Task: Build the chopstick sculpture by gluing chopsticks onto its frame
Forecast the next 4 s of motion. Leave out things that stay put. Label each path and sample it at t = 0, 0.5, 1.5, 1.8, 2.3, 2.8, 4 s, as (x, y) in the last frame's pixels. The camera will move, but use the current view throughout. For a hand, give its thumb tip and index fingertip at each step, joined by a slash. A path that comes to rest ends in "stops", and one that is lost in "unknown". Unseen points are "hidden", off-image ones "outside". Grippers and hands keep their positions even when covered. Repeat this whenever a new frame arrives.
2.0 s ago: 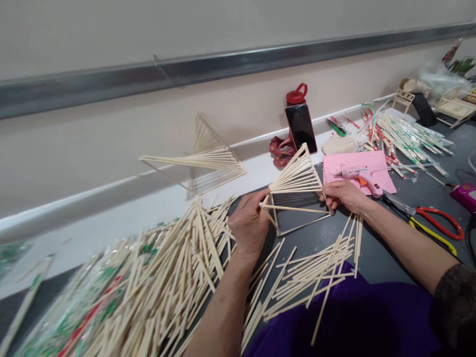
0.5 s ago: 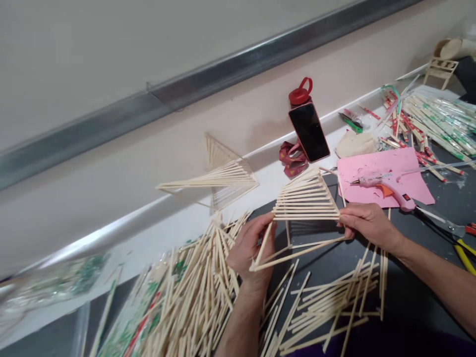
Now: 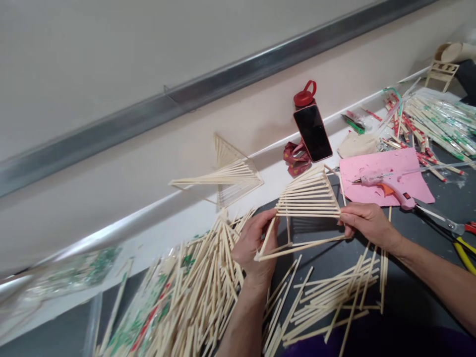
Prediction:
twisted chopstick sculpture: (306, 206) (312, 204) (344, 219) (345, 219) (346, 217) (343, 207) (420, 339)
left hand: (182, 219)/(182, 213) (186, 216)/(187, 210) (190, 213)/(189, 206) (189, 213)/(189, 207) (190, 213)/(190, 207) (191, 215)/(190, 205) (156, 240)/(164, 234)
right hand: (244, 217)/(243, 229) (242, 213)/(243, 224) (245, 216)/(242, 220) (245, 215)/(242, 220) (246, 217)/(242, 220) (247, 218)/(250, 224) (273, 196)/(276, 195)

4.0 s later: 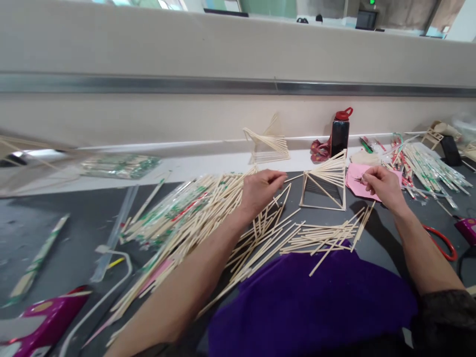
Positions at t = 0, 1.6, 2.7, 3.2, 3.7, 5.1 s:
pair of wooden chopsticks: hidden (223, 205) (238, 222) (165, 305) hidden (215, 250)
left hand: (190, 179)/(193, 180) (196, 261)/(202, 258) (213, 272)/(217, 269) (217, 281)/(221, 274) (218, 274)/(221, 267) (318, 345)/(289, 318)
right hand: (266, 180)/(268, 182) (162, 229)/(159, 232) (184, 233)/(185, 232) (169, 257)/(170, 259) unknown

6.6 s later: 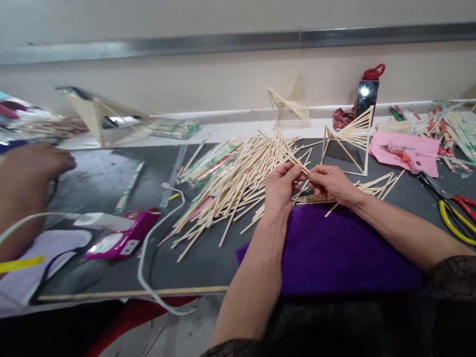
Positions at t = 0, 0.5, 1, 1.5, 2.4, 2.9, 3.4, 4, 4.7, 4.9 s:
pair of wooden chopsticks: (295, 163) (329, 150) (328, 160) (321, 151) (312, 157) (318, 153) (318, 148) (310, 151) (316, 153) (321, 165)
left hand: (211, 169)/(207, 170) (208, 164)/(203, 167) (204, 161)/(200, 168) (178, 156)/(176, 166) (214, 171)/(210, 174) (216, 170)/(212, 173) (216, 171)/(212, 175) (192, 157)/(189, 167) (205, 167)/(205, 164) (217, 173)/(216, 171)
right hand: (210, 177)/(212, 183) (212, 170)/(215, 173) (214, 174)/(217, 180) (220, 181)/(222, 188) (213, 182)/(217, 186) (216, 186)/(222, 195) (216, 186)/(219, 190) (207, 182)/(210, 188) (220, 181)/(218, 184) (219, 184)/(223, 191)

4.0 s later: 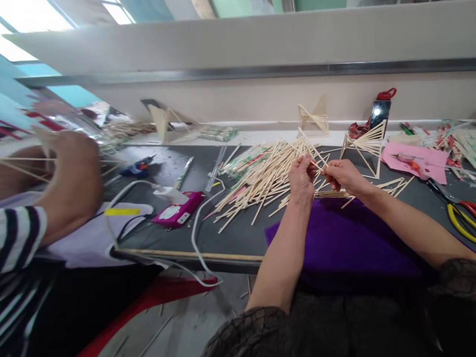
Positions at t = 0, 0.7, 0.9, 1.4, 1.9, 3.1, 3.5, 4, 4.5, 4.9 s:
pair of wooden chopsticks: (313, 152) (318, 153) (323, 163) (296, 155) (314, 157) (298, 146) (296, 154) (296, 159) (304, 158) (306, 162)
left hand: (216, 155)/(213, 163) (226, 163)/(226, 161) (236, 169)/(235, 168) (210, 155)/(208, 159) (232, 164)/(230, 168) (234, 167)/(233, 173) (236, 166)/(234, 171) (229, 163)/(228, 160) (234, 169)/(235, 168) (236, 174)/(237, 173)
right hand: (227, 175)/(230, 180) (238, 175)/(236, 177) (237, 178)/(240, 183) (232, 181)/(234, 183) (234, 183)/(233, 186) (239, 178)/(240, 186) (240, 178)/(240, 183) (242, 172)/(239, 173) (238, 182)/(238, 186) (237, 181)/(238, 191)

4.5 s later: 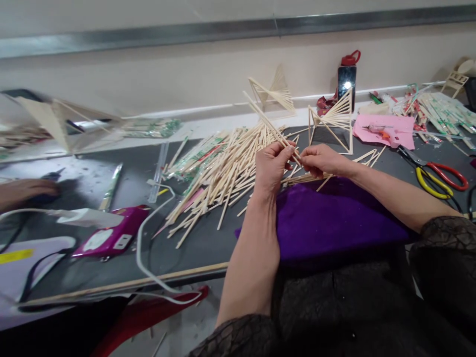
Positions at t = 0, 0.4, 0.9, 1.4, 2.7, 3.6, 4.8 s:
pair of wooden chopsticks: (274, 129) (276, 133) (271, 131) (266, 129) (295, 130) (271, 134) (268, 131)
left hand: (201, 152)/(202, 151) (204, 157)/(206, 156) (202, 154)/(201, 152) (195, 149)/(194, 148) (210, 155)/(215, 155) (196, 147)/(195, 148) (200, 147)/(199, 147)
right hand: (209, 166)/(209, 171) (208, 165)/(211, 176) (211, 167)/(208, 171) (207, 163)/(207, 167) (211, 161)/(215, 164) (208, 160)/(205, 160) (208, 163)/(209, 165)

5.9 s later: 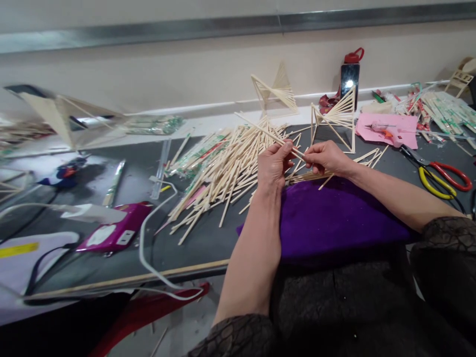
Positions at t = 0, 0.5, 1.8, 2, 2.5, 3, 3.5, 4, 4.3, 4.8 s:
pair of wooden chopsticks: (273, 137) (275, 141) (277, 138) (276, 137) (279, 136) (270, 139) (272, 145) (282, 139) (290, 140) (279, 141)
left hand: (200, 146)/(196, 148) (198, 144)/(194, 151) (200, 147)/(199, 145) (202, 148)/(201, 146) (208, 151)/(209, 148) (205, 145)/(201, 144) (198, 143)/(196, 144) (205, 146)/(202, 147) (202, 146)/(201, 148) (195, 145)/(199, 143)
right hand: (208, 162)/(210, 165) (211, 162)/(207, 165) (211, 157)/(212, 161) (210, 157)/(212, 162) (216, 168)/(215, 170) (210, 161)/(214, 170) (212, 155)/(213, 163) (217, 157)/(219, 157) (214, 161)/(212, 166) (267, 102)/(258, 99)

